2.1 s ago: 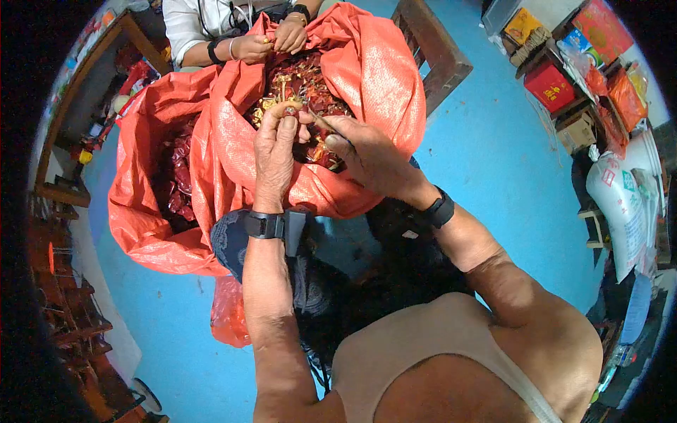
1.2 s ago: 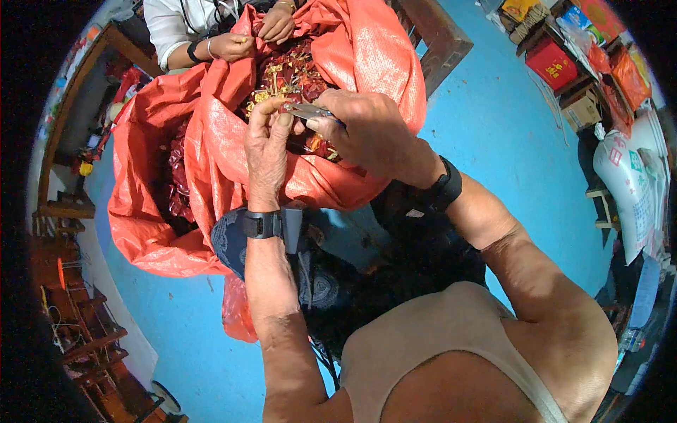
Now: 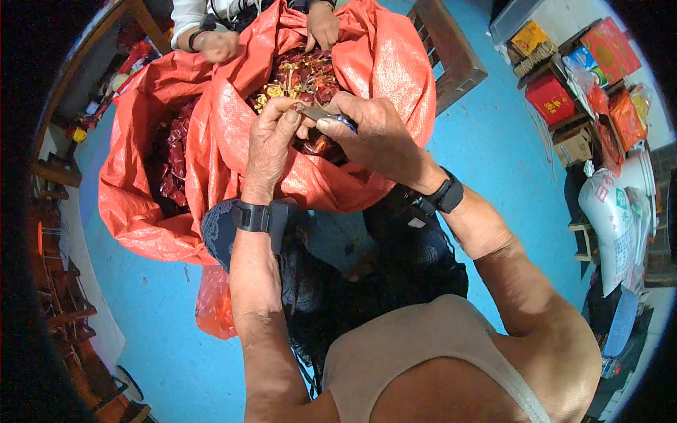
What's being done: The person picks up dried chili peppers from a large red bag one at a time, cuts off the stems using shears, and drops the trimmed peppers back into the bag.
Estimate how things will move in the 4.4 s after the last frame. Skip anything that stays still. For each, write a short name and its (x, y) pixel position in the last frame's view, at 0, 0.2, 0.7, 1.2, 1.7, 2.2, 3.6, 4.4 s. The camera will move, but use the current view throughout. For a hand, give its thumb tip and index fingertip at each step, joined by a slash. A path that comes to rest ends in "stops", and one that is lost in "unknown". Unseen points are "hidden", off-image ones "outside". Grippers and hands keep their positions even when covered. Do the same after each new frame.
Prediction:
blue-handled shears: (326, 116) (310, 113) (313, 112) (315, 116) (325, 120) (511, 69) (500, 97) (425, 162)
dried red chili pepper: (297, 108) (297, 106) (298, 107) (301, 108) (307, 112) (206, 112) hidden hidden
left hand: (294, 109)/(303, 106) (289, 108)/(299, 103) (291, 109)/(300, 107) (290, 108)/(299, 105) (299, 115)/(311, 109) (192, 106)/(197, 105) (316, 132)/(309, 125) (318, 114)/(320, 110)
right hand: (319, 131)/(332, 123) (315, 124)/(318, 131) (318, 122)/(321, 133) (321, 123)/(320, 131) (331, 125)/(327, 142) (513, 72)/(498, 72) (496, 102)/(491, 90) (425, 173)/(416, 165)

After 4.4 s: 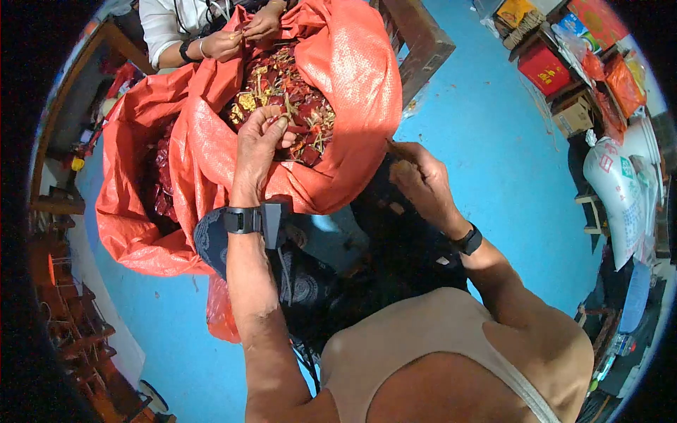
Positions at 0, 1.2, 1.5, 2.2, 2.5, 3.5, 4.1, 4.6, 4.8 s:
blue-handled shears: (397, 151) (340, 123) (335, 139) (334, 142) (338, 143) (363, 138) (492, 78) (274, 90) (315, 70)
dried red chili pepper: (293, 126) (274, 136) (271, 144) hidden hidden hidden hidden hidden hidden
bunch of chili stems: hidden (317, 143) (311, 155) (313, 156) (317, 157) (338, 162) (476, 77) hidden hidden
left hand: (283, 117)/(286, 113) (251, 111)/(271, 107) (234, 113)/(266, 107) (237, 101)/(234, 89) (266, 109)/(261, 104) (152, 141)/(144, 141) (258, 185)/(234, 184) (223, 101)/(220, 95) (203, 106)/(197, 100)
right hand: (397, 163)/(389, 155) (316, 124)/(316, 145) (313, 141)/(316, 160) (315, 143)/(318, 158) (317, 145)/(317, 157) (339, 139)/(336, 153) (478, 64)/(472, 67) (255, 90)/(241, 96) (296, 65)/(287, 69)

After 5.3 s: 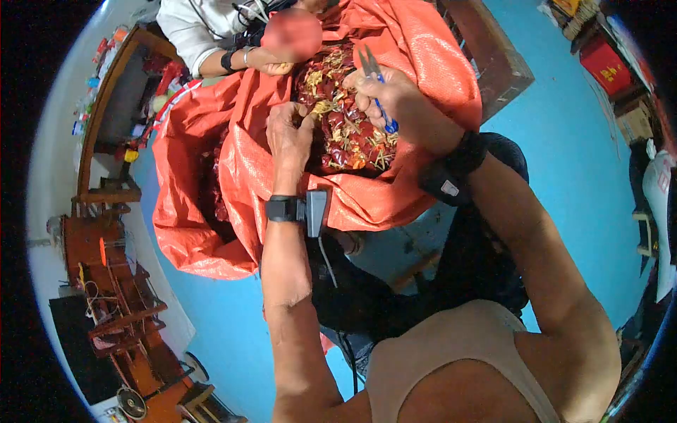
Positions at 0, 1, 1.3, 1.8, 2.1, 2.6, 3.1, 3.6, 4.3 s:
blue-handled shears: (377, 82) (351, 99) (346, 109) (340, 121) (334, 121) (332, 123) (331, 126) stops
dried red chili pepper: hidden (324, 117) (307, 118) (300, 121) stops
left hand: (311, 118)/(301, 117) (330, 119)/(328, 113) (309, 122)/(305, 114) (303, 124)/(300, 116) (301, 125)/(297, 116) (302, 125)/(299, 117) (307, 128)/(305, 120) (300, 125)/(303, 120) (300, 128)/(303, 125)
right hand: (360, 77)/(352, 86) (338, 112)/(345, 117) (335, 123)/(336, 102) (330, 133)/(334, 118) (332, 136)/(325, 116) (329, 134)/(327, 123) (334, 137)/(330, 120) (325, 134)/(318, 114) (326, 137)/(319, 120)

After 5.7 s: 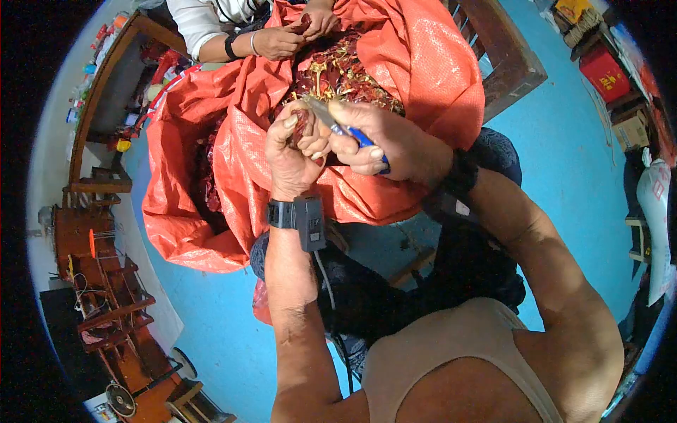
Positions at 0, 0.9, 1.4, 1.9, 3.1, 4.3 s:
blue-handled shears: (341, 128) (339, 112) (337, 116) (338, 113) (352, 97) (344, 135)
dried red chili pepper: (299, 125) (308, 113) (307, 113) (313, 115) (227, 118) hidden
left hand: (291, 113)/(305, 125) (305, 118)/(304, 109) (309, 116)/(312, 111) (316, 116)/(324, 113) (229, 121)/(232, 111) (270, 139)/(262, 141)
right hand: (336, 104)/(339, 134) (331, 126)/(334, 107) (327, 126)/(338, 116) (331, 124)/(343, 110) (354, 78)/(361, 108) (340, 144)/(337, 126)

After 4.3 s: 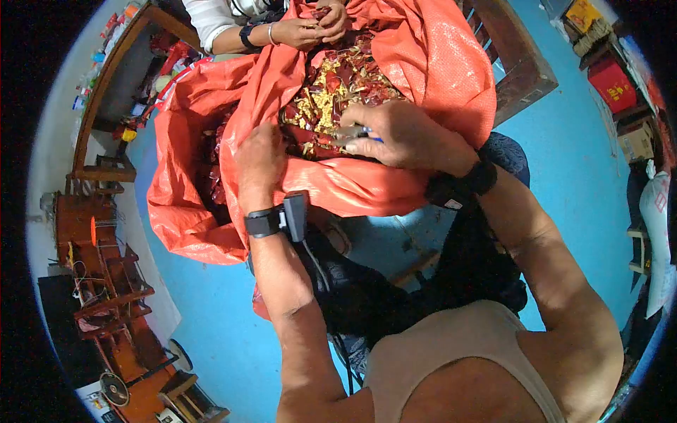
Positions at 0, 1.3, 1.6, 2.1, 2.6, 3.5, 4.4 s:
blue-handled shears: (358, 133) (371, 88) (381, 87) (359, 102) (355, 101) (352, 116) (331, 126)
broad dried red chili pepper: hidden (315, 91) (331, 96) (326, 109) (336, 115) (308, 112) (311, 126)
left hand: (280, 134)/(272, 135) (295, 108)/(297, 105) (321, 109)/(318, 101) (338, 115)/(321, 94) (339, 120)/(332, 117) (307, 117)/(307, 106) (316, 132)/(315, 125)
right hand: (353, 142)/(350, 123) (347, 109)/(354, 93) (353, 104)/(368, 95) (342, 119)/(355, 103) (357, 117)/(363, 97) (347, 128)/(359, 112) (340, 137)/(356, 134)

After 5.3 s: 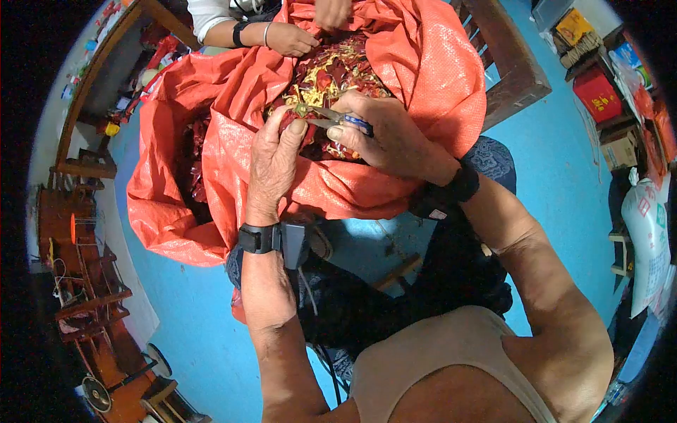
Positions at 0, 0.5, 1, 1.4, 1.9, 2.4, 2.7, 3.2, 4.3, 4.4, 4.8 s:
blue-handled shears: (341, 119) (337, 134) (340, 136) (340, 124) (348, 131) (353, 119) (353, 118) (365, 100) (508, 81) (512, 81) (502, 51)
broad dried red chili pepper: (295, 118) (299, 136) (302, 118) (310, 125) (320, 122) (317, 110) (320, 111) hidden hidden hidden hidden
left hand: (302, 119)/(304, 111) (304, 137)/(313, 133) (307, 120)/(312, 120) (316, 126)/(314, 128) (312, 123)/(309, 124) (317, 112)/(316, 102) (321, 114)/(320, 110) (189, 111)/(165, 107) (291, 115)/(294, 109) (280, 113)/(280, 109) (282, 106)/(280, 104)
right hand: (334, 133)/(343, 119) (336, 148)/(335, 129) (345, 118)/(344, 154) (334, 135)/(350, 134) (343, 110)/(339, 139) (350, 99)/(338, 123) (348, 100)/(337, 123) (366, 83)/(352, 106) (507, 74)/(507, 88) (511, 74)/(508, 87) (496, 55)/(506, 50)

